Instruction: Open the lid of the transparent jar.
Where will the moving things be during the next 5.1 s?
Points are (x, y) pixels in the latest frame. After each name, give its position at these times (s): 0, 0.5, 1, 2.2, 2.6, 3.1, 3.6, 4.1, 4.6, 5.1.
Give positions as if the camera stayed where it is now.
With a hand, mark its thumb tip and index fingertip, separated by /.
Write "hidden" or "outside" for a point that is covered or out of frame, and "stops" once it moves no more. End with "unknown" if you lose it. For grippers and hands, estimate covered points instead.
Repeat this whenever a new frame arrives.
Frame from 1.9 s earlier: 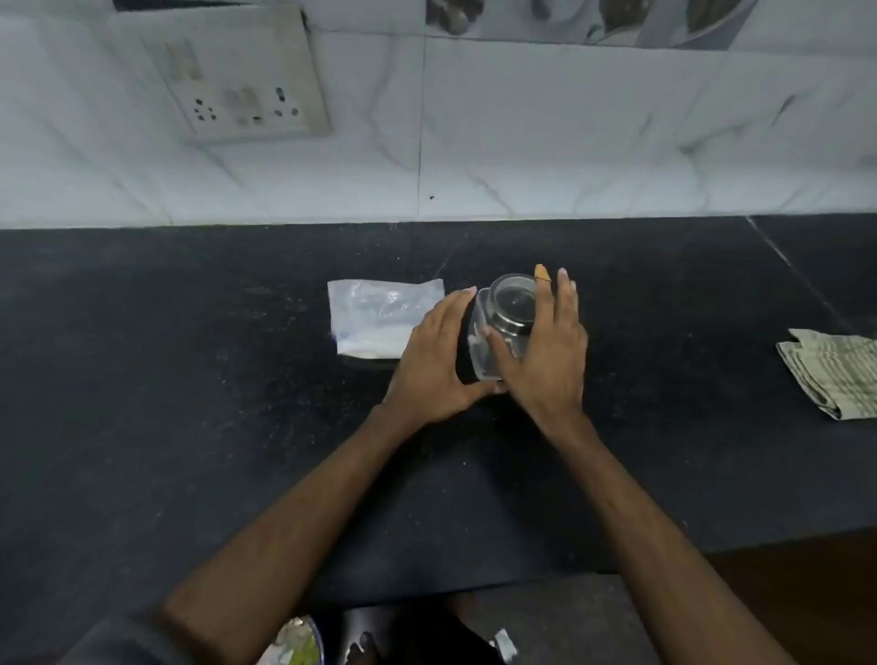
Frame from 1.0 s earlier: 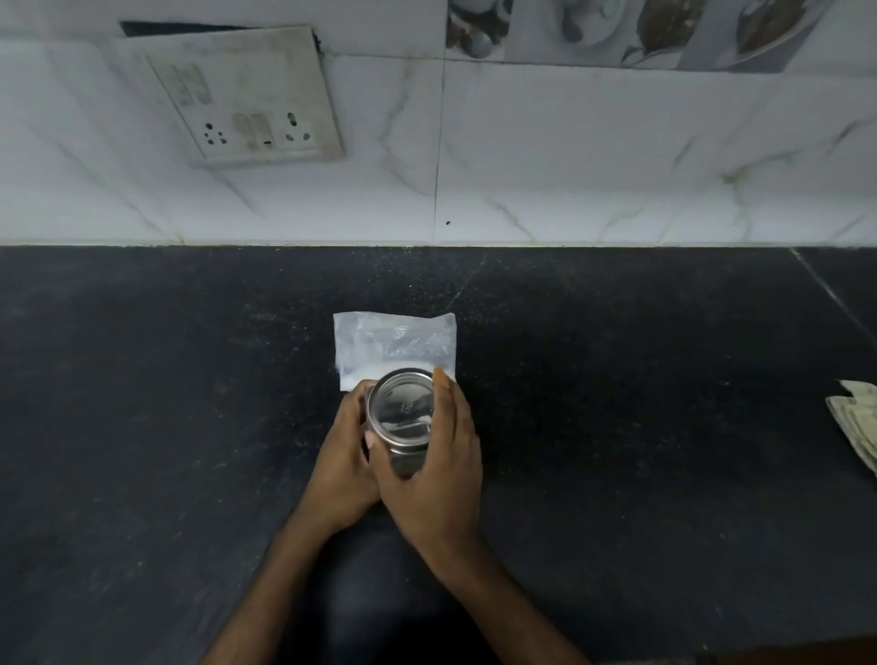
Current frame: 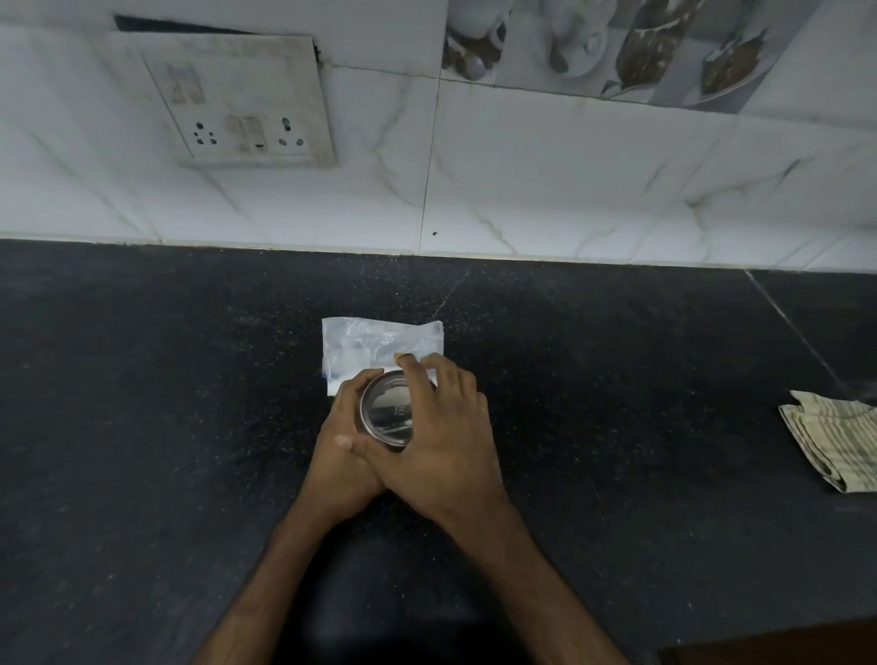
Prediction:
left hand: (424, 444)/(385, 371) (421, 462)/(384, 374) (423, 468)/(381, 376) (422, 464)/(379, 377) (423, 464)/(377, 379) (421, 466)/(376, 379) (426, 468)/(379, 375) (425, 468)/(379, 378) stops
right hand: (339, 433)/(399, 352) (353, 441)/(387, 340) (354, 451)/(378, 345) (359, 447)/(378, 363) (364, 451)/(375, 359) (351, 454)/(379, 351) (372, 461)/(373, 364) (357, 449)/(375, 361) (361, 457)/(378, 346) (351, 455)/(373, 338)

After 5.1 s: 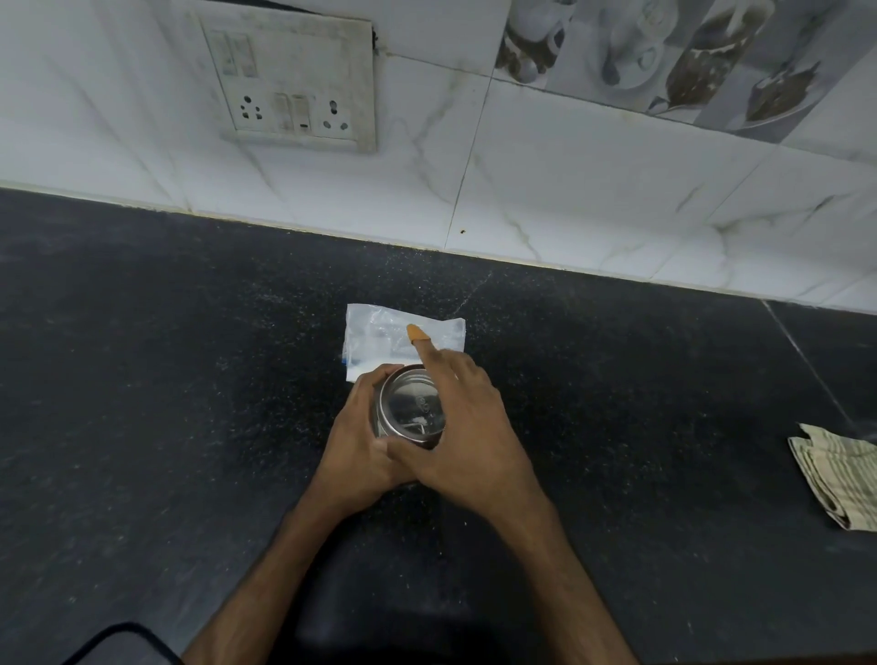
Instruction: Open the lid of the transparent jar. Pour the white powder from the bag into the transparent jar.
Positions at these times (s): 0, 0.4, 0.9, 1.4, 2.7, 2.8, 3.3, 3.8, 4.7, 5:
round silver-rimmed jar lid: (415, 403) (414, 405) (415, 406) (414, 406) (415, 405) (415, 406) (414, 403) (449, 403) (514, 448) (515, 450)
left hand: (443, 455)/(407, 367) (445, 462)/(409, 366) (440, 452)/(406, 366) (444, 459)/(403, 364) (444, 456)/(401, 362) (444, 454)/(402, 362) (444, 462)/(402, 362) (444, 467)/(400, 363) (445, 473)/(398, 355) (381, 366)/(344, 303)
right hand: (380, 441)/(411, 327) (391, 444)/(409, 343) (386, 449)/(399, 332) (392, 443)/(397, 345) (389, 451)/(391, 344) (387, 459)/(386, 337) (384, 436)/(395, 342) (426, 449)/(414, 351) (486, 485)/(509, 469) (473, 340)/(493, 341)

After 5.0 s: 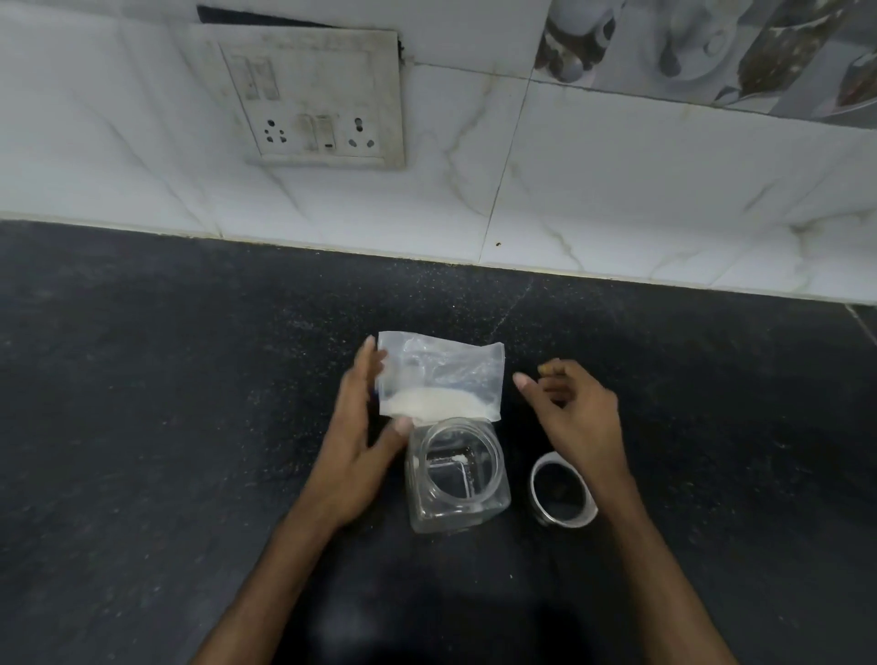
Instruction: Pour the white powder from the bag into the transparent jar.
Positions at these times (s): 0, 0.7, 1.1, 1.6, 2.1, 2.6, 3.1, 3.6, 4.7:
zip bag of white powder: (440, 380) (443, 356) (456, 353) (457, 328) (405, 333) (484, 316) (483, 339) (536, 335) (556, 383)
left hand: (417, 418)/(374, 341) (394, 322)/(384, 309) (397, 283)/(408, 290) (446, 263)/(451, 242) (384, 237)/(377, 220) (449, 290)/(442, 236) (523, 261)/(508, 255) (614, 247)/(593, 236) (622, 319)/(613, 291)
right hand: (515, 376)/(536, 371) (494, 339)/(509, 311) (516, 345)/(541, 300) (447, 274)/(457, 253) (516, 305)/(525, 295) (490, 226)/(490, 222) (548, 229)/(562, 230) (592, 376)/(618, 318) (614, 437)/(631, 389)

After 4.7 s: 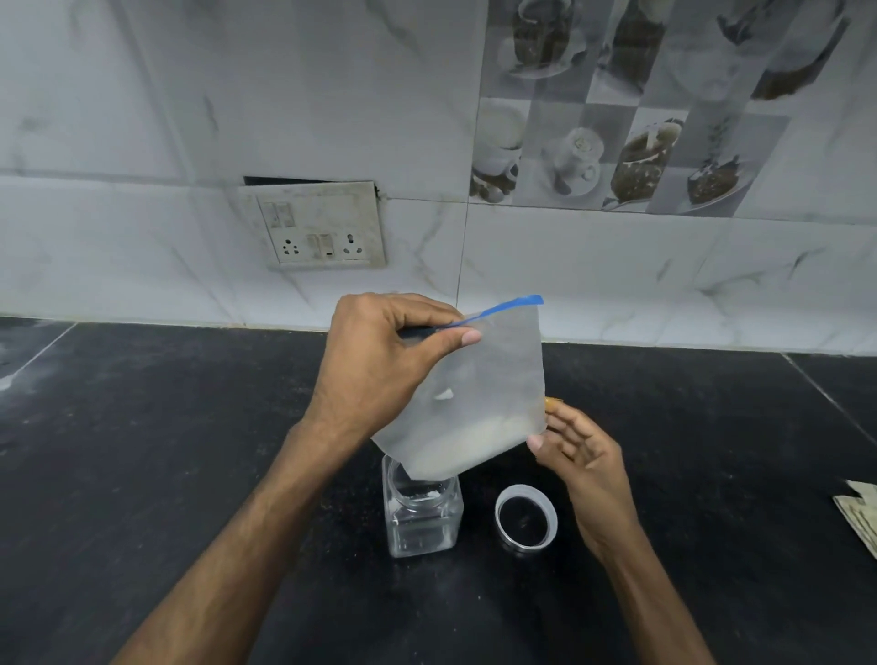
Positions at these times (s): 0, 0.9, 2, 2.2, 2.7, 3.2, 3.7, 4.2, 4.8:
zip bag of white powder: (466, 391) (494, 384) (511, 409) (520, 422) (519, 420) (502, 412) (494, 404) (492, 401) (481, 404)
left hand: (474, 333)/(468, 318) (445, 355)/(441, 336) (447, 389)/(444, 375) (448, 407)/(448, 392) (443, 452)/(434, 390) (423, 454)/(420, 392) (417, 449)/(412, 387) (419, 451)/(412, 388) (411, 454)/(414, 432)
right hand: (527, 440)/(536, 403) (593, 386)/(638, 373) (605, 410)/(623, 375) (615, 413)/(622, 399) (605, 410)/(617, 386) (594, 383)/(624, 349) (581, 377)/(627, 324) (575, 369)/(620, 313) (563, 370)/(601, 314)

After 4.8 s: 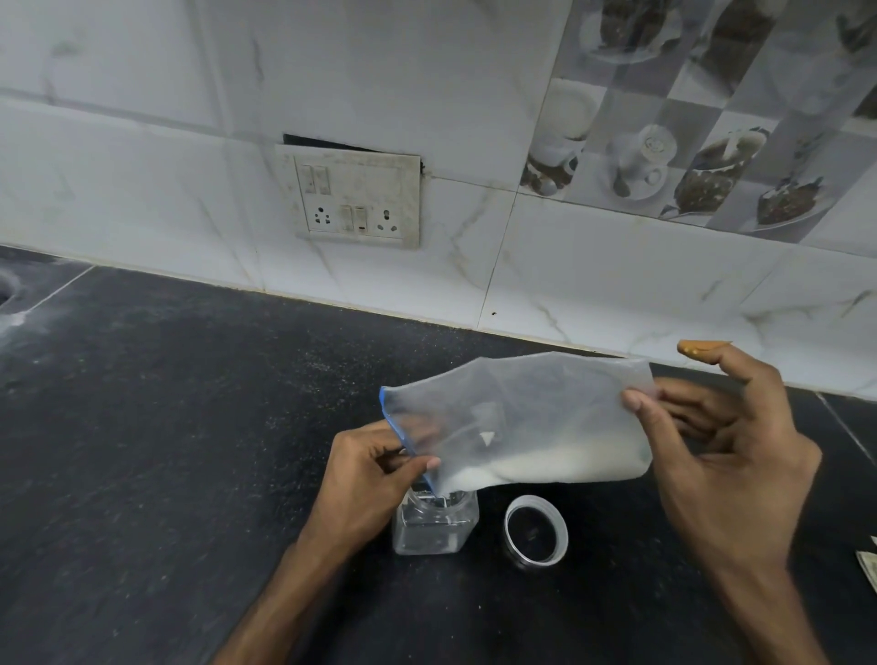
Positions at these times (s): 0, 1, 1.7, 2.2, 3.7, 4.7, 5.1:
right hand: (624, 399)/(680, 345) (621, 398)/(679, 343) (627, 396)/(685, 340) (635, 396)/(648, 383) (636, 391)/(664, 359) (645, 395)/(672, 362) (633, 401)/(665, 370)

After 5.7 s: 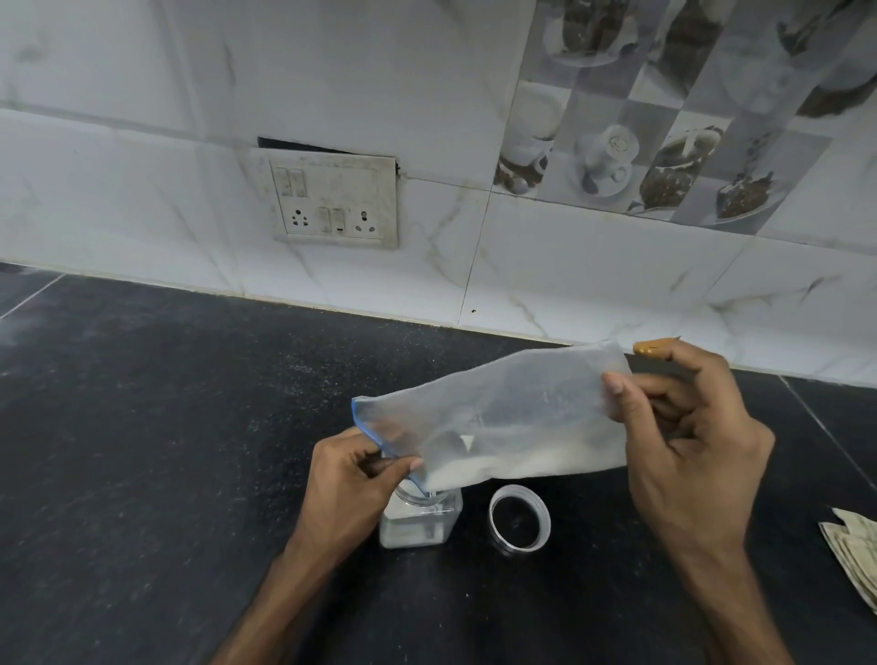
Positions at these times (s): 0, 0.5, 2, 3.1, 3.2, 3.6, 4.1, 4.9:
zip bag of white powder: (503, 417) (501, 414) (486, 404) (492, 409) (482, 405) stops
right hand: (610, 379)/(639, 348) (614, 374)/(641, 340) (600, 386)/(613, 360) (604, 385)/(624, 354) (589, 397)/(618, 351) (588, 404)/(640, 335) (598, 400)/(643, 341) (601, 394)/(639, 346)

